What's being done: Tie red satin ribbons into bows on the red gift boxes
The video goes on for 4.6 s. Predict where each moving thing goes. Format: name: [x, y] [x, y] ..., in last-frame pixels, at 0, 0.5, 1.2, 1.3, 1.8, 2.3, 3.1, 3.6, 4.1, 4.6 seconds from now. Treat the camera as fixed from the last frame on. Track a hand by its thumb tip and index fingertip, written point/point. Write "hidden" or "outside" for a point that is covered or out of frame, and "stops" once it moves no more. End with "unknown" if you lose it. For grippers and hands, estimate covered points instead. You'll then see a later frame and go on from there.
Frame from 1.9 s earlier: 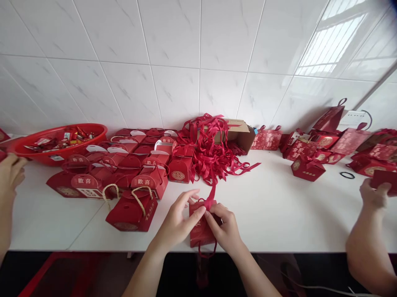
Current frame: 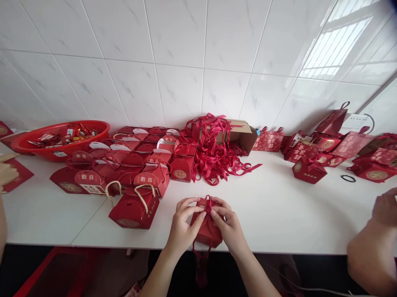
red satin ribbon: [208, 208] [210, 215] [207, 216] [207, 218] [206, 217] [208, 216] [209, 216] stops
left hand: [203, 212]/[205, 211] [204, 214]/[208, 216] [203, 210]/[205, 214] [203, 210]/[205, 214] [198, 208]/[201, 206] [200, 212]/[199, 212] [208, 208]/[204, 213] [210, 212]/[206, 216] [211, 212]/[210, 211] [211, 208]/[209, 212]
right hand: [211, 210]/[205, 215] [218, 215]/[212, 213] [219, 211]/[204, 211] [221, 212]/[204, 215] [220, 215]/[204, 221] [216, 213]/[215, 213] [217, 208]/[217, 214] [218, 203]/[217, 209] [221, 202]/[221, 209] [221, 202]/[221, 209]

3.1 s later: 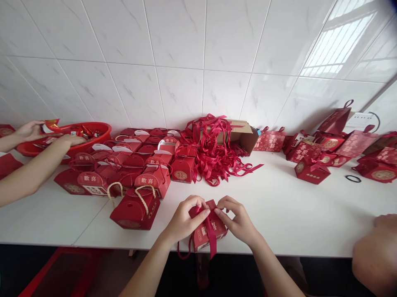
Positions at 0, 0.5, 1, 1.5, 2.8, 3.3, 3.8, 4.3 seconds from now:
right hand: [217, 209]/[217, 215] [218, 203]/[217, 210] [221, 202]/[222, 209] [221, 203]/[221, 210] [223, 202]/[220, 202] [221, 205]/[220, 209] [221, 203]/[222, 209] [221, 207]/[223, 206]

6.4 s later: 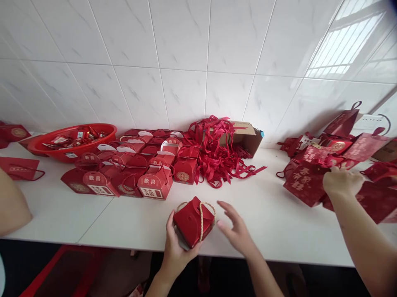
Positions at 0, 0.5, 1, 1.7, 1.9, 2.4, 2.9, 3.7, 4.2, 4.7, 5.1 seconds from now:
red gift box with gold rope handles: [194, 223] [195, 224] [194, 224] [199, 222] [200, 222] [202, 223] [203, 225] [199, 223] [201, 226] [202, 227] [204, 226]
red satin ribbon: hidden hidden [227, 176] [237, 216] [230, 221] [222, 220] [217, 221] [204, 205] [205, 217] [196, 222] [197, 224]
left hand: [197, 238]/[173, 211] [198, 241]/[176, 211] [197, 242]/[177, 211] [188, 227]/[187, 203] [197, 221]/[203, 208] [202, 214]/[207, 212] [195, 208]/[199, 208] [194, 213]/[195, 208] [181, 218]/[177, 210] [182, 221]/[176, 211] [186, 213]/[184, 220]

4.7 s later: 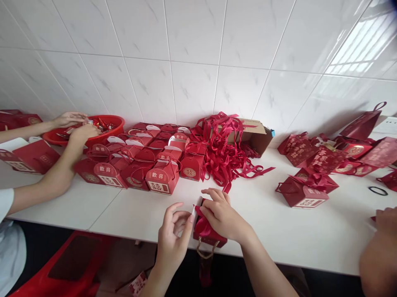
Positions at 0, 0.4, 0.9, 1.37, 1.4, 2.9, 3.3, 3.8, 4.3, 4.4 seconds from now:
red satin ribbon: [203, 219] [204, 220] [213, 215] [220, 218] [220, 218] [214, 218] stops
left hand: [190, 216]/[183, 206] [194, 209]/[190, 215] [185, 203]/[186, 208] [203, 218]/[194, 227] [202, 218]/[194, 227] [191, 243]/[197, 236] [178, 217]/[178, 209] [175, 227]/[174, 221] [174, 225]/[171, 221] [172, 223]/[169, 222]
right hand: [203, 208]/[203, 216] [210, 203]/[205, 204] [227, 215]/[225, 205] [227, 214]/[232, 229] [227, 214]/[233, 229] [235, 228]/[226, 229] [244, 211]/[240, 207] [247, 212]/[246, 208] [248, 212]/[248, 212] [252, 211]/[251, 214]

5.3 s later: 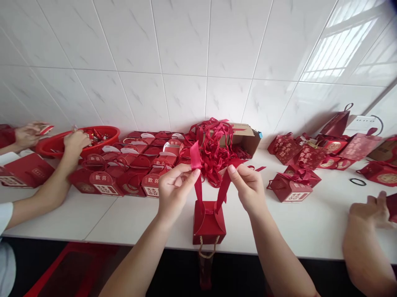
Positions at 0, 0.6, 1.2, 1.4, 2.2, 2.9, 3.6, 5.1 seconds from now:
red satin ribbon: [209, 206] [209, 175] [203, 188] [203, 187] [208, 213] [210, 214] [220, 219] [208, 209]
left hand: [199, 173]/[198, 170] [208, 173]/[204, 173] [197, 178]/[196, 171] [196, 174]/[199, 171] [182, 214]/[179, 210] [185, 209]/[178, 224] [213, 222]/[210, 214] [201, 213]/[194, 227]
right hand: [230, 168]/[219, 176] [219, 167]/[215, 169] [217, 186]/[201, 187] [219, 186]/[202, 184] [240, 208]/[237, 204] [235, 210]/[240, 224] [234, 219]/[232, 231] [210, 211]/[207, 214]

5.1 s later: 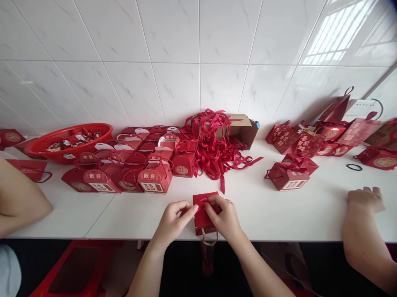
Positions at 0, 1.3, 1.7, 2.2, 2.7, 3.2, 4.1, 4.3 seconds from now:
red gift box with gold rope handles: [207, 213] [205, 213] [205, 214] [205, 215] [205, 216] [206, 215] [209, 221] [210, 222]
red satin ribbon: [205, 202] [204, 200] [204, 201] [204, 201] [206, 199] [209, 202] [211, 214] [210, 212]
left hand: [198, 206]/[191, 220] [201, 203]/[201, 205] [201, 202]/[202, 204] [203, 200]/[203, 202] [204, 200]/[201, 196] [205, 205]/[206, 205] [203, 207]/[206, 211] [204, 207]/[207, 211]
right hand: [207, 203]/[205, 206] [207, 207]/[203, 201] [208, 205]/[206, 208] [207, 203]/[204, 210] [208, 203]/[206, 211] [210, 205]/[205, 206] [221, 209]/[216, 198] [213, 204]/[209, 197]

